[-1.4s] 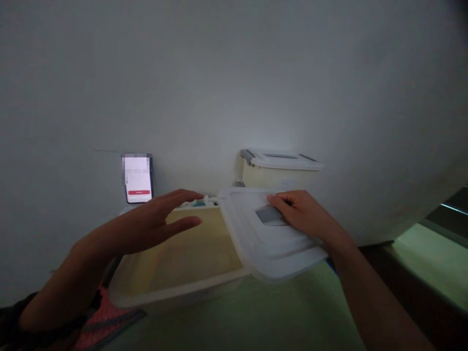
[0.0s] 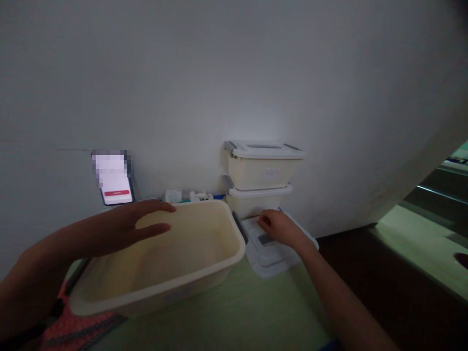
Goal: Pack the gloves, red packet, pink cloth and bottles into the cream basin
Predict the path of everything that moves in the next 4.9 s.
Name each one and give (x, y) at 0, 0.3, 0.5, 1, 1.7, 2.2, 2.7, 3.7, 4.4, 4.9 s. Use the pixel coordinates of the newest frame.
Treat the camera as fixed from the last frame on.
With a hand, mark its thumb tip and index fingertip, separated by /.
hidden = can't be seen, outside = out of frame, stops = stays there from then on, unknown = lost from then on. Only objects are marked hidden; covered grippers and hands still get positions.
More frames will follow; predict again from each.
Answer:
white lid with grey handle: (276, 246) (285, 270) stops
cream plastic basin: (168, 258) (168, 258) (174, 254) (183, 245) (234, 235) (264, 232) stops
pink cloth with grey trim: (82, 327) (82, 327) (82, 327) (82, 327) (82, 327) (82, 327) (82, 327) (148, 280) (152, 281) (152, 285)
left hand: (168, 227)/(175, 213) (149, 216)/(152, 207) (140, 217)/(138, 223) (146, 207)/(148, 225) (179, 197)/(182, 203) (199, 221)/(200, 209) (154, 250)/(140, 257) (149, 237)/(154, 232) (132, 228)/(139, 224) (146, 246)/(149, 240)
right hand: (259, 221)/(262, 227) (234, 204)/(235, 212) (219, 214)/(223, 215) (221, 203)/(223, 212) (255, 196)/(251, 203) (276, 196)/(280, 203) (172, 247)/(171, 242) (160, 268)/(162, 272) (179, 260)/(167, 264) (155, 275)/(173, 237)

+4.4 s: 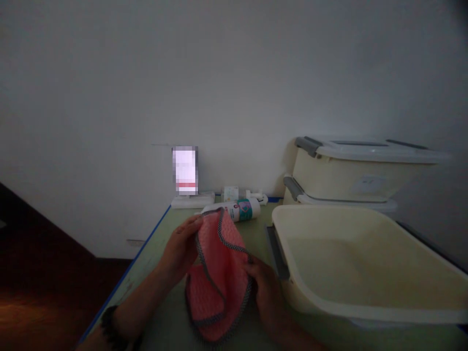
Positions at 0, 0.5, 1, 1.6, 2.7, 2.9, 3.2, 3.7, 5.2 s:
pink cloth with grey trim: (218, 275) (217, 286) (218, 289) (212, 308) (218, 303) (218, 310) (209, 292) (211, 281) (208, 271)
left hand: (206, 221)/(210, 217) (220, 244)/(220, 236) (204, 217)/(199, 210) (223, 244)/(224, 243) (221, 239)/(222, 241) (226, 251)/(227, 254) (205, 217)/(205, 216) (204, 220)/(201, 211) (184, 207)/(183, 217)
right hand: (247, 264)/(234, 264) (227, 276)/(239, 237) (246, 257)/(238, 246) (228, 276)/(231, 257) (238, 265)/(234, 281) (234, 271)/(226, 285) (220, 300)/(214, 283) unknown

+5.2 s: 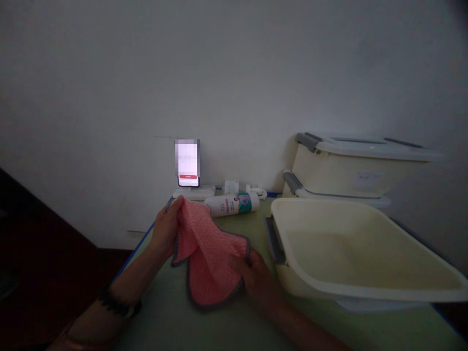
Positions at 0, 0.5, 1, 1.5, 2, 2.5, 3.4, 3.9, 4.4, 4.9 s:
pink cloth with grey trim: (210, 253) (215, 238) (217, 251) (221, 248) (216, 245) (206, 240) (226, 190) (248, 180) (243, 198) (264, 217)
left hand: (186, 197)/(185, 207) (190, 199)/(189, 210) (190, 199)/(186, 212) (202, 210)/(205, 212) (193, 213)/(191, 212) (182, 207)/(180, 197) (187, 169)/(181, 157) (193, 142)/(180, 136) (229, 159)/(227, 150) (263, 192)/(264, 180)

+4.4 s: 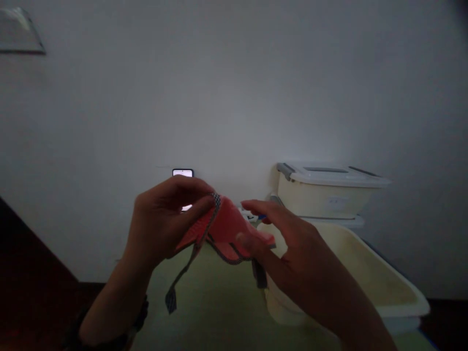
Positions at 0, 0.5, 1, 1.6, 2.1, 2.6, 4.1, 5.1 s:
pink cloth with grey trim: (222, 229) (238, 244) (249, 225) (255, 239) (251, 233) (238, 226) (259, 291) (227, 244)
left hand: (212, 198)/(210, 193) (237, 223)/(239, 214) (222, 200)/(221, 194) (224, 206)/(229, 201) (245, 266)/(242, 225) (219, 205)/(219, 198) (229, 262)/(239, 262) (214, 214)/(210, 211)
right hand: (245, 237)/(241, 209) (255, 220)/(259, 223) (286, 214)/(281, 207) (278, 207)/(301, 232) (275, 205)/(279, 228) (262, 216)/(261, 208) (283, 290)/(298, 287) (267, 221)/(273, 233)

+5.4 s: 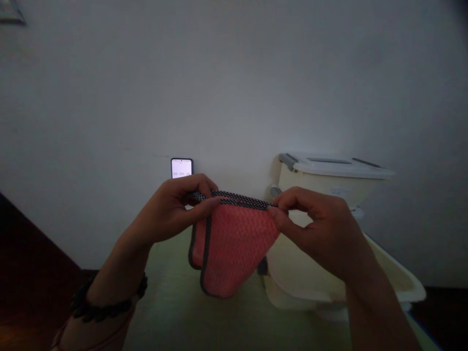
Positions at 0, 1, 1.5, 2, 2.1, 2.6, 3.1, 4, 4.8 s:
pink cloth with grey trim: (233, 240) (237, 246) (228, 232) (234, 241) (235, 243) (243, 261) (250, 253) (266, 218) (237, 210)
left hand: (217, 202)/(210, 209) (212, 208)/(208, 211) (209, 192)/(205, 194) (214, 197)/(211, 193) (222, 200)/(219, 192) (244, 223)/(236, 202) (248, 233)/(246, 223) (216, 217)/(217, 219) (183, 163)/(183, 163)
right hand: (274, 213)/(278, 221) (271, 211)/(282, 210) (264, 216)/(259, 206) (271, 206)/(264, 208) (270, 210)/(262, 205) (257, 210)/(258, 210) (267, 200)/(267, 174) (324, 187)/(323, 184) (301, 214)/(304, 214)

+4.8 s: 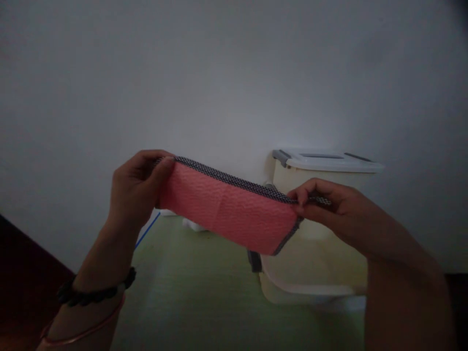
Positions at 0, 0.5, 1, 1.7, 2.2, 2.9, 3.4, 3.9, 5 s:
pink cloth with grey trim: (228, 207) (191, 233) (213, 258) (219, 265) (209, 247) (214, 236) (214, 228) (217, 243) (227, 259)
left hand: (172, 160)/(172, 161) (196, 197)/(197, 194) (216, 219)/(224, 215) (217, 222)/(223, 218) (207, 218)/(209, 213) (203, 199)/(197, 194) (197, 188)/(196, 182) (226, 210)/(229, 205) (232, 215)/(231, 214)
right hand: (292, 208)/(296, 209) (244, 234)/(242, 225) (229, 227)/(231, 224) (239, 218)/(234, 224) (243, 230)/(242, 228) (248, 210)/(255, 214) (248, 212)/(254, 204) (239, 222)/(237, 207) (239, 220)/(235, 217)

